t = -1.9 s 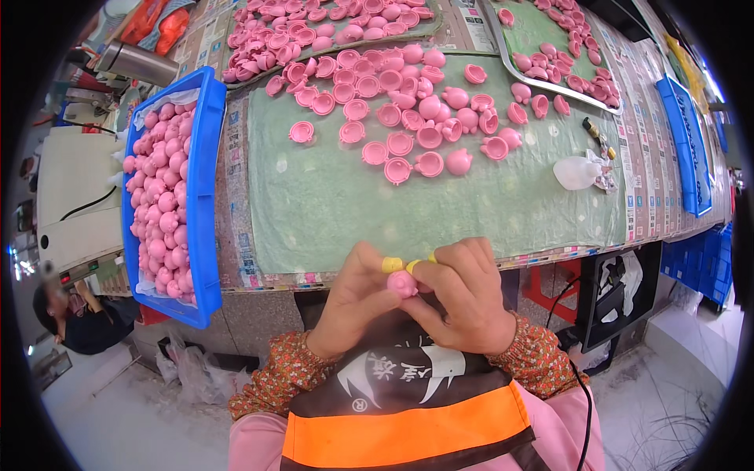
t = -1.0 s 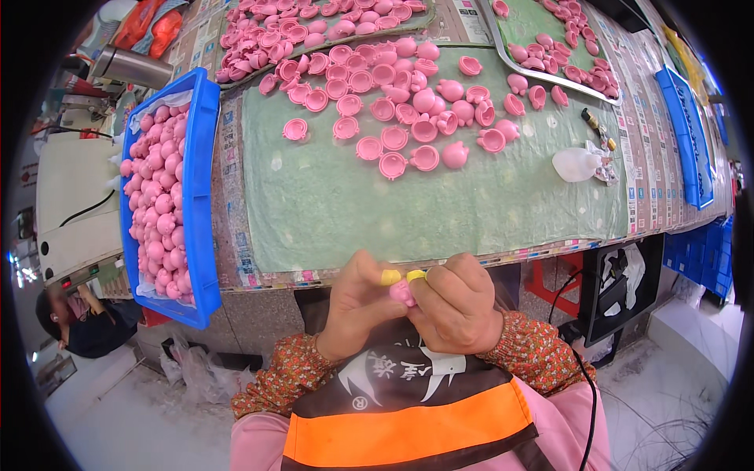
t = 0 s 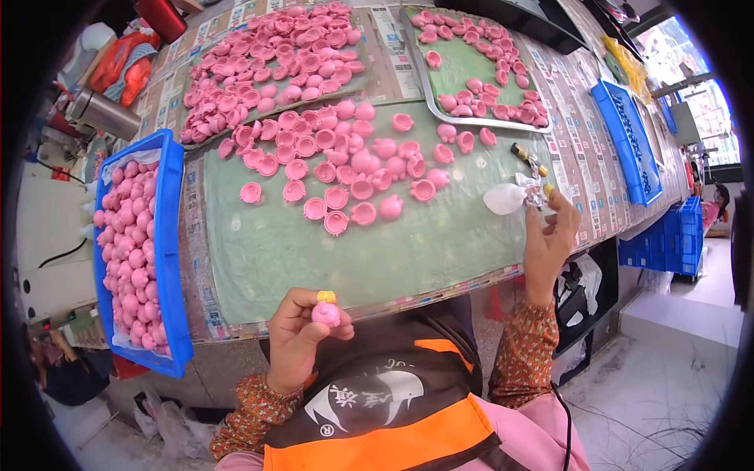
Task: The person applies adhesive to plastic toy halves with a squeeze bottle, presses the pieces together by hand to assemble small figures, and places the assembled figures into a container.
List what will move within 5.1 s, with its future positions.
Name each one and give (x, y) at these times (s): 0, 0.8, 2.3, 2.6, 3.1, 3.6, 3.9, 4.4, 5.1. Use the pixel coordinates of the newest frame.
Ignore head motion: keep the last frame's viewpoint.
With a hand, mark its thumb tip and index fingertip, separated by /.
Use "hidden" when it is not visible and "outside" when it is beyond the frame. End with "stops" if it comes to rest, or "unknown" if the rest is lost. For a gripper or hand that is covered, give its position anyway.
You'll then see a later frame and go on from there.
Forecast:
assembled pink toy figure: (326, 314) (351, 294) (203, 291) (132, 276) (128, 242) hidden hidden hidden hidden
translucent glue squeeze bottle: (504, 199) (504, 199) (504, 199) (504, 199) (504, 199) (504, 199) (504, 199) (516, 196) (476, 250)
pink plastic toy half: (251, 193) (251, 193) (251, 193) (251, 193) (251, 193) (251, 193) (251, 193) (251, 193) (262, 204)
left hand: (323, 324)/(325, 297) (354, 306)/(350, 282) (216, 297)/(194, 275) (138, 280)/(126, 268) (133, 249)/(116, 231) (143, 234)/(137, 213) (147, 242)/(139, 217) (221, 262)/(214, 244) (261, 204)/(250, 196)
right hand: (536, 210)/(550, 195) (380, 304)/(364, 286) (552, 209)/(561, 204) (532, 204)/(549, 184) (542, 217)/(555, 193) (515, 229)/(532, 190) (499, 217)/(520, 186) (503, 201)/(513, 182) (470, 247)/(480, 222)

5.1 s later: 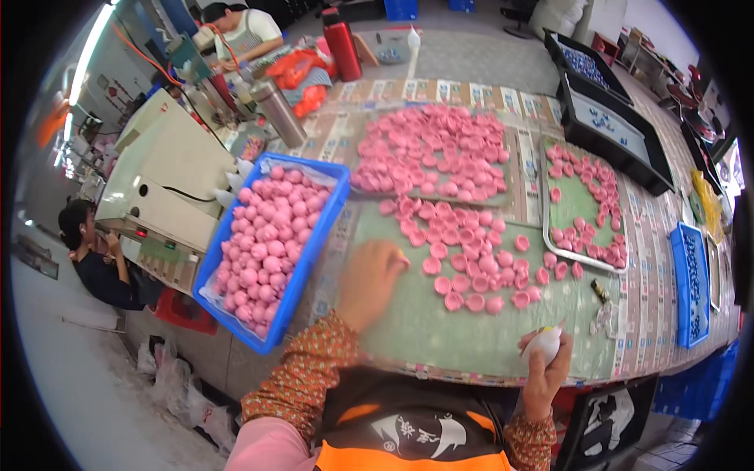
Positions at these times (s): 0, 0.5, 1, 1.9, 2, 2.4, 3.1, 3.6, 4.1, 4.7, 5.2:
translucent glue squeeze bottle: (543, 347) (482, 360) (473, 357) (500, 362) (493, 373) (472, 392) (466, 391) (480, 385) (480, 387) (471, 391) (465, 390)
pink plastic toy half: (401, 263) (454, 360) (447, 363) (428, 337) (428, 340) (429, 350) (430, 355) (426, 360) (410, 355) (416, 350) (425, 356)
left hand: (400, 263)/(394, 253) (450, 362)/(456, 351) (441, 371)/(455, 352) (415, 345)/(431, 329) (415, 346)/(432, 328) (417, 358)/(435, 337) (420, 362)/(435, 346) (412, 359)/(434, 361) (400, 362)/(412, 346) (404, 350)/(421, 340) (411, 348)/(432, 352)
right hand: (537, 348)/(549, 333) (455, 366)/(481, 341) (455, 359)/(474, 343) (488, 377)/(507, 346) (479, 389)/(501, 358) (454, 406)/(477, 389) (450, 403)/(469, 389) (463, 397)/(483, 373) (464, 398)/(482, 374) (455, 405)/(474, 376) (448, 397)/(464, 377)

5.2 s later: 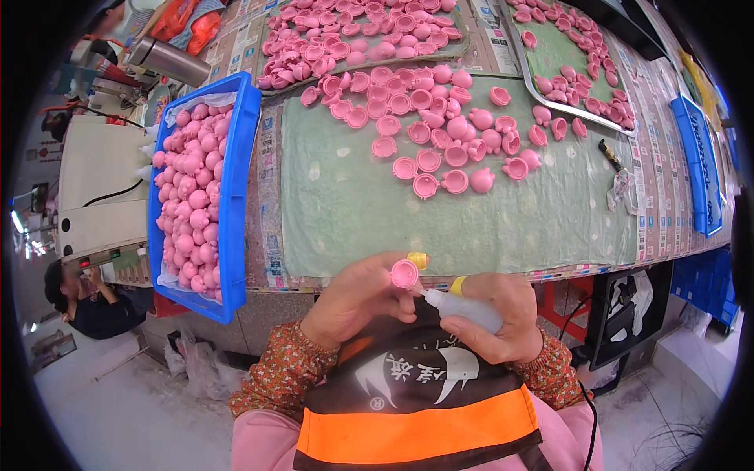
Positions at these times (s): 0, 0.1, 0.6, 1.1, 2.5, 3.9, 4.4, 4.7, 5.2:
translucent glue squeeze bottle: (468, 312) (467, 312) (470, 315) (524, 265) (614, 199) stops
pink plastic toy half: (404, 274) (405, 277) (400, 275) (402, 273) (401, 269) (423, 256) (425, 254) (421, 257) (428, 262)
pink plastic toy half: (516, 168) (516, 168) (516, 168) (516, 168) (519, 201) (460, 276) (481, 248) (497, 224) (495, 226)
left hand: (384, 267)/(417, 261) (385, 268)/(417, 263) (384, 270)/(410, 260) (391, 272)/(413, 257) (382, 271)/(408, 251) (415, 270)/(423, 240) (412, 266)/(423, 238) (407, 270)/(419, 238) (416, 277)/(428, 241)
right hand: (448, 322)/(462, 294) (447, 321)/(463, 293) (451, 326)/(466, 296) (525, 275)/(544, 232) (529, 204)/(530, 197) (496, 265)/(499, 233) (483, 263)/(484, 239) (516, 240)/(522, 219) (501, 237)/(509, 213)

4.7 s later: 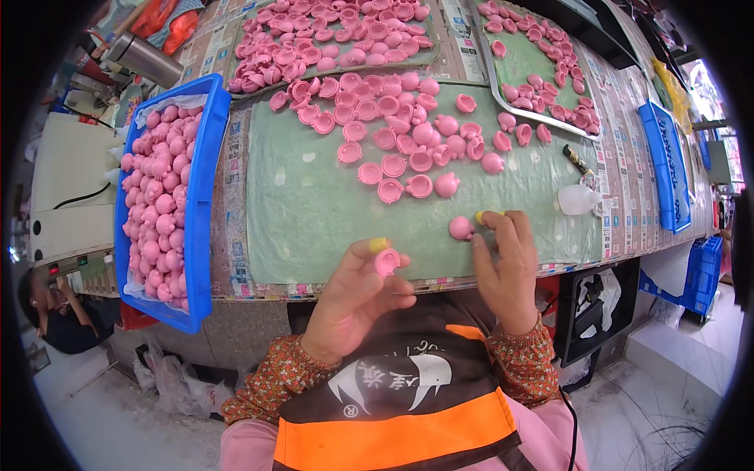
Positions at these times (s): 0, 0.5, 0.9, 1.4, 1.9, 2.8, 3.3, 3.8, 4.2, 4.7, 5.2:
pink plastic toy half: (386, 261) (393, 266) (401, 273) (408, 287) (397, 291) (390, 301) (387, 307) (388, 312) (389, 303) (174, 217) hidden
pink plastic toy half: (461, 227) (459, 229) (415, 276) (412, 284) (399, 288) (393, 300) (390, 308) (391, 312) (393, 301) (178, 214) hidden
left hand: (372, 274)/(384, 242) (382, 281)/(393, 245) (394, 285)/(400, 251) (402, 300)/(398, 269) (400, 306)/(399, 274) (389, 306)/(382, 287) (384, 316)/(376, 295) (384, 321)/(374, 301) (384, 307)/(373, 288) (186, 222)/(170, 207) (216, 192)/(213, 170)
right hand: (481, 242)/(486, 221) (465, 240)/(473, 216) (413, 294)/(427, 260) (415, 303)/(428, 272) (405, 308)/(416, 285) (398, 313)/(405, 295) (397, 319)/(404, 303) (397, 326)/(401, 313) (395, 319)/(397, 307) (467, 268)/(474, 248) (566, 246)/(591, 238)

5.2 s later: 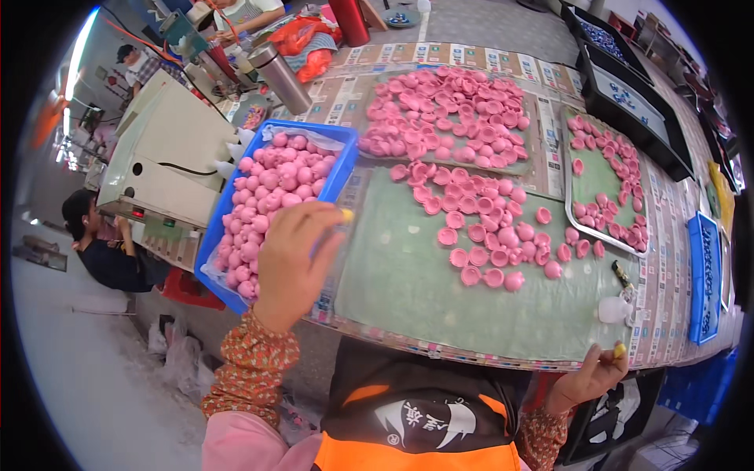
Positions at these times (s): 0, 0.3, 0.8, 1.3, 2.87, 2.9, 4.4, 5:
translucent glue squeeze bottle: (614, 310) (614, 310) (618, 310) (527, 336) (492, 386) (492, 386) (501, 375) (494, 378)
pink plastic toy half: (432, 205) (432, 205) (456, 262) (480, 330) (447, 334) (447, 334) (429, 338) (435, 331)
left hand: (337, 235)/(341, 217) (412, 218)/(417, 204) (427, 233)/(425, 217) (481, 320)/(486, 311) (435, 342)/(452, 317) (436, 343)/(452, 318) (420, 345)/(433, 327) (422, 331)/(442, 316)
right hand: (595, 350)/(617, 345) (610, 323)/(637, 312) (594, 309)/(618, 307) (498, 333)/(527, 303) (471, 395)/(493, 380) (470, 395)/(493, 382) (480, 384)/(504, 360) (471, 391)/(495, 365)

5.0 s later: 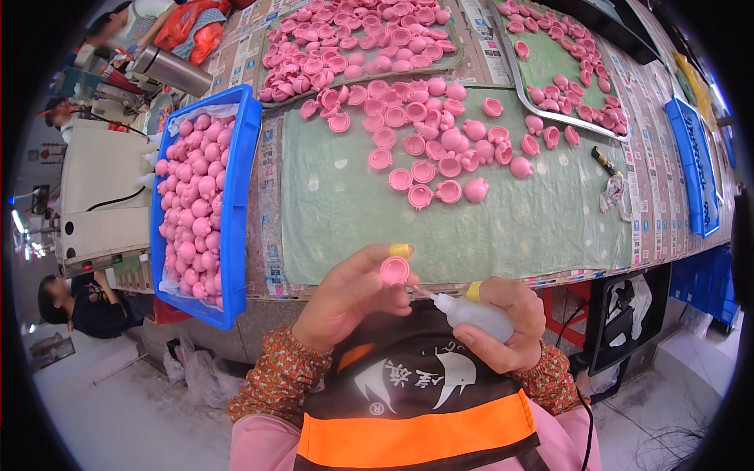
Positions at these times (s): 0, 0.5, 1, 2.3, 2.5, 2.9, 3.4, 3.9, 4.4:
translucent glue squeeze bottle: (476, 317) (466, 320) (467, 321) (601, 190) (601, 190) (603, 200) stops
pink plastic toy half: (395, 271) (402, 281) (400, 279) (409, 250) (406, 249) (407, 243) (402, 239) (401, 251) (393, 258)
pink plastic toy half: (476, 190) (476, 190) (476, 190) (476, 190) (476, 190) (476, 190) (476, 194) (501, 226) hidden
left hand: (379, 275)/(401, 250) (383, 274)/(411, 265) (384, 274)/(410, 266) (397, 257)/(416, 234) (395, 254)/(412, 233) (395, 249)/(411, 230) (387, 245)/(407, 228) (390, 253)/(411, 242) (378, 267)/(394, 236)
right hand: (457, 332)/(477, 296) (447, 330)/(465, 303) (449, 333)/(466, 305) (586, 186)/(610, 181) (591, 189)/(615, 186) (513, 182)/(531, 154) (479, 202)/(484, 175) (502, 226)/(503, 210) (514, 232)/(499, 210)

